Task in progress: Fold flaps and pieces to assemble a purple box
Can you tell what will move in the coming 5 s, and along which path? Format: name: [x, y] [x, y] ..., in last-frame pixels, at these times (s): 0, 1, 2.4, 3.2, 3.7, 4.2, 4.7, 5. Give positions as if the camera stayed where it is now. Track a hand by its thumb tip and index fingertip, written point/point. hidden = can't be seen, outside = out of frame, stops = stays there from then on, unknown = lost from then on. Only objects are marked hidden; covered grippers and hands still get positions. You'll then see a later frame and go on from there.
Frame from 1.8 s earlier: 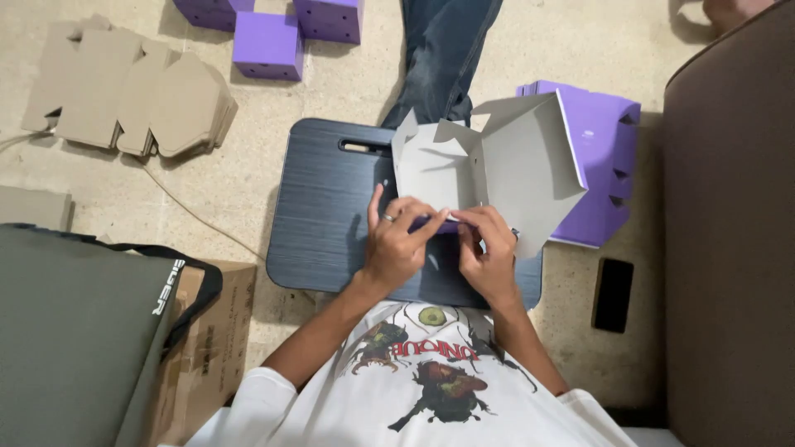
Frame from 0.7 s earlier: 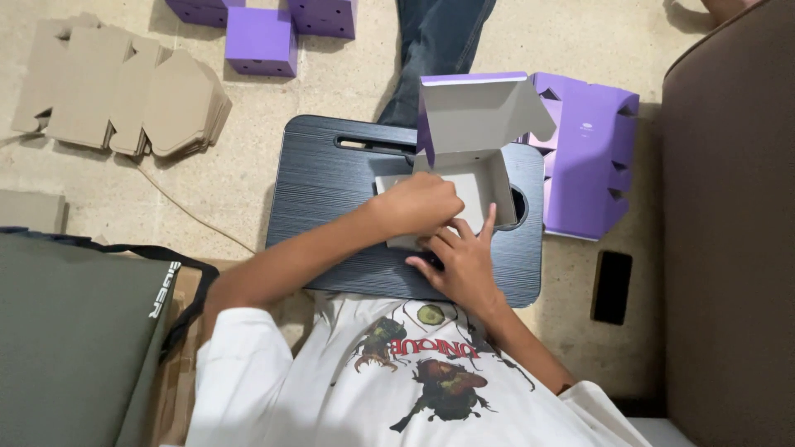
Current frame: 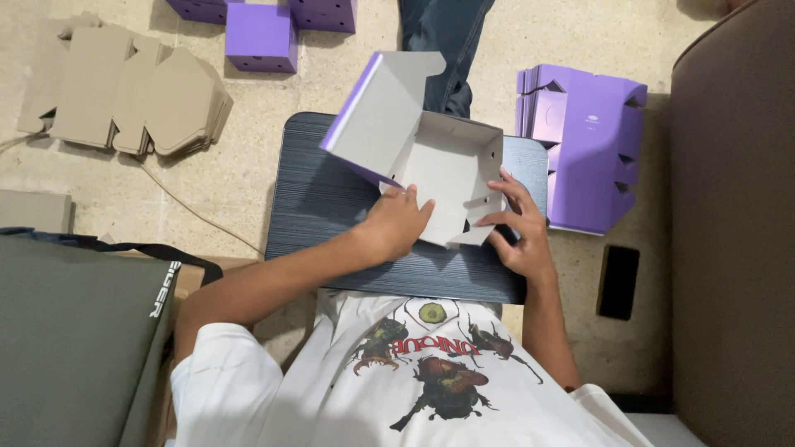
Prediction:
purple cardboard box: [441, 171] [441, 172] [456, 197] [456, 193] [460, 184] [460, 179] [443, 183] [443, 183]
left hand: [403, 241]/[430, 201] [443, 206]/[442, 207] [434, 207]/[447, 158] [449, 212]/[465, 187] [437, 215]/[473, 196] [422, 208]/[451, 206] [399, 200]/[409, 211] [402, 197]/[398, 168]
right hand: [479, 227]/[479, 225] [493, 209]/[496, 208] [508, 213]/[521, 196] [485, 223]/[492, 210] [467, 221]/[471, 209] [450, 215]/[446, 212] [455, 230]/[465, 212] [475, 225]/[511, 193]

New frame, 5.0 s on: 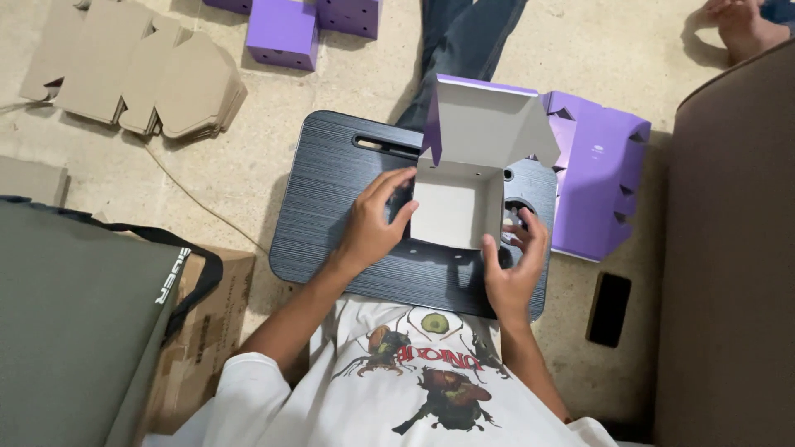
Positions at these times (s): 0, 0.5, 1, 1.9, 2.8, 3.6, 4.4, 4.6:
left hand: [417, 203]/[416, 172] [418, 195]/[412, 158] [457, 137]/[447, 116] [421, 158]/[435, 112] [423, 158]/[438, 113] [427, 161]/[438, 113] [427, 168]/[439, 116] [428, 169]/[439, 117]
right hand: [486, 237]/[525, 209] [512, 217]/[512, 204] [562, 133]/[536, 133] [534, 191]/[516, 162] [524, 183]/[533, 162] [526, 174]/[529, 153] stops

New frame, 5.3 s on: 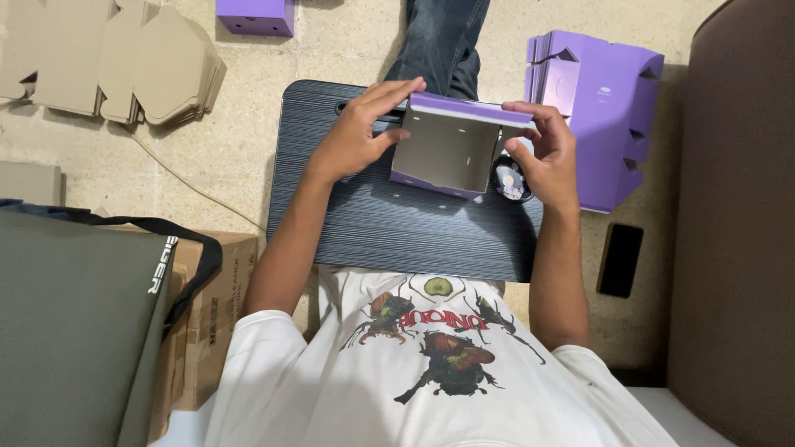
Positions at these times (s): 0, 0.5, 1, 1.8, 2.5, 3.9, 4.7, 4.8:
left hand: [415, 135]/[419, 78] [412, 180]/[419, 135] [409, 183]/[416, 172] [412, 191]/[414, 182] stops
right hand: [508, 138]/[514, 110] [489, 187]/[498, 149] [488, 196]/[490, 179] [479, 199]/[483, 185] stops

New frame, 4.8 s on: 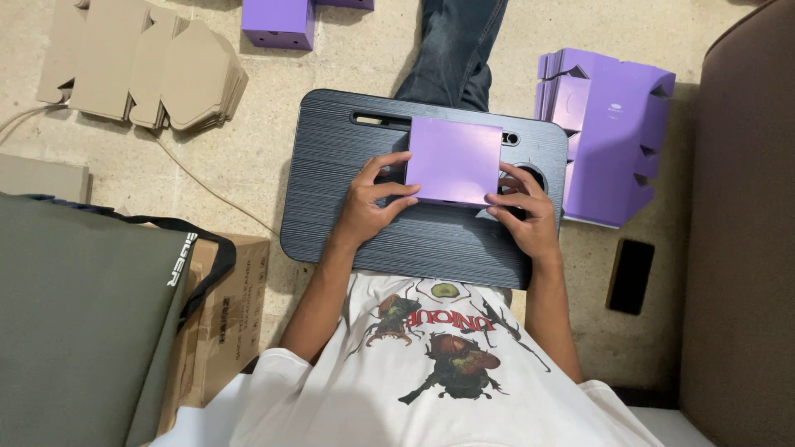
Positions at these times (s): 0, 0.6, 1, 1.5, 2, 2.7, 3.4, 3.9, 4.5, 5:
purple cardboard box: [453, 161] [420, 155] [402, 169] [405, 154] [399, 151] [407, 152] [257, 26] outside outside outside
dark lap desk: [425, 189] [425, 189] [425, 189] [425, 189] [429, 196] [427, 196] [433, 191] [436, 165] [429, 173] [425, 173]
left hand: [417, 199]/[420, 189] [441, 256]/[372, 142] [440, 250]/[350, 149] [429, 230]/[353, 144] [425, 221]/[356, 139] [429, 223]/[369, 139] [315, 78]/[216, 13] outside outside outside
right hand: [485, 208]/[489, 194] [440, 256]/[440, 227] [445, 286]/[434, 264] [512, 206]/[515, 190] [523, 207]/[561, 171] [522, 207]/[543, 180] [528, 198]/[545, 172] [562, 151]/[571, 132] [541, 147]/[548, 130] [534, 143]/[539, 128]

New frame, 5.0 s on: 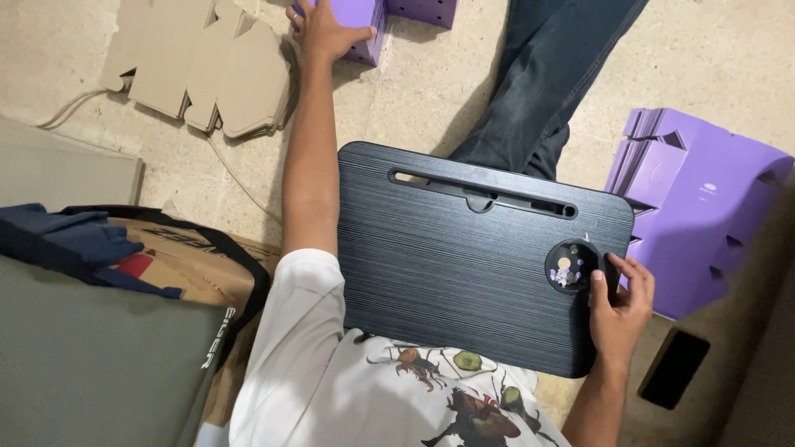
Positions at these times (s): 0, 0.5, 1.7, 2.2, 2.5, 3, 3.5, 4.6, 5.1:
dark lap desk: [473, 258] [470, 261] [454, 266] [460, 279] [460, 288] [453, 293] [457, 280] [473, 258] [476, 259]
flat purple box blank: [699, 211] [699, 211] [699, 211] [699, 211] [699, 211] [699, 211] [699, 211] [699, 211] [680, 248]
left hand: [373, 33]/outside [368, 40]/outside [330, 34]/outside [388, 114]/[348, 55] [429, 180]/[416, 118] [410, 181]/[398, 162] [422, 171]/[411, 181] [434, 151]/[425, 158] [436, 146]/[427, 151]
right hand: [600, 273]/[610, 257] [596, 273]/[605, 257] [591, 285]/[600, 266] [588, 319]/[653, 291] [572, 340]/[618, 311] [577, 336]/[639, 302] [588, 319]/[617, 301] [605, 299]/[641, 287] [609, 290]/[628, 269]

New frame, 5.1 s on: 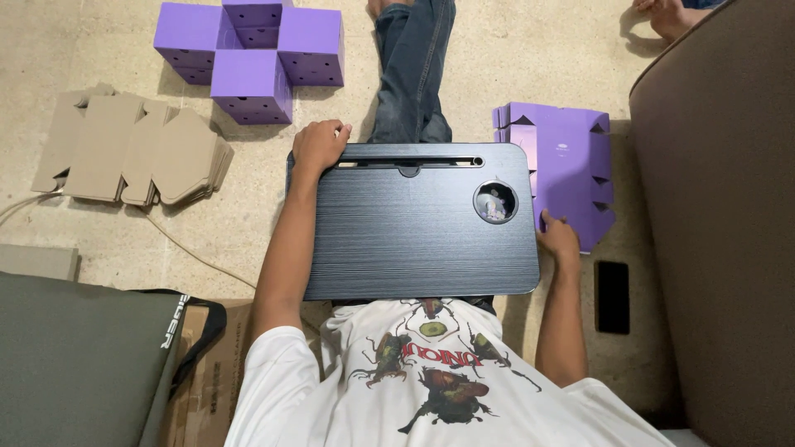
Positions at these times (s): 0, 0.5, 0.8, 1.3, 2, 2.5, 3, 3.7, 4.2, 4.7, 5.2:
flat purple box blank: [560, 174] [561, 173] [564, 169] [620, 116] [423, 242] [428, 241] [404, 240] [401, 229] [398, 223] stops
left hand: [348, 127]/[344, 138] [347, 127]/[343, 138] [348, 128]/[343, 138] [346, 128]/[339, 140] [347, 129]/[342, 138] [355, 134]/[349, 136] [364, 137]/[351, 142] [434, 214]/[443, 190] stops
right hand: [531, 230]/[539, 211] [543, 217]/[544, 218] [559, 208]/[558, 210] [645, 166]/[640, 192] [514, 215]/[511, 200] [564, 203]/[542, 192] [442, 269]/[448, 207] [413, 251]/[421, 216] [439, 256]/[435, 225] [449, 189]/[455, 160] [446, 238]/[453, 206]

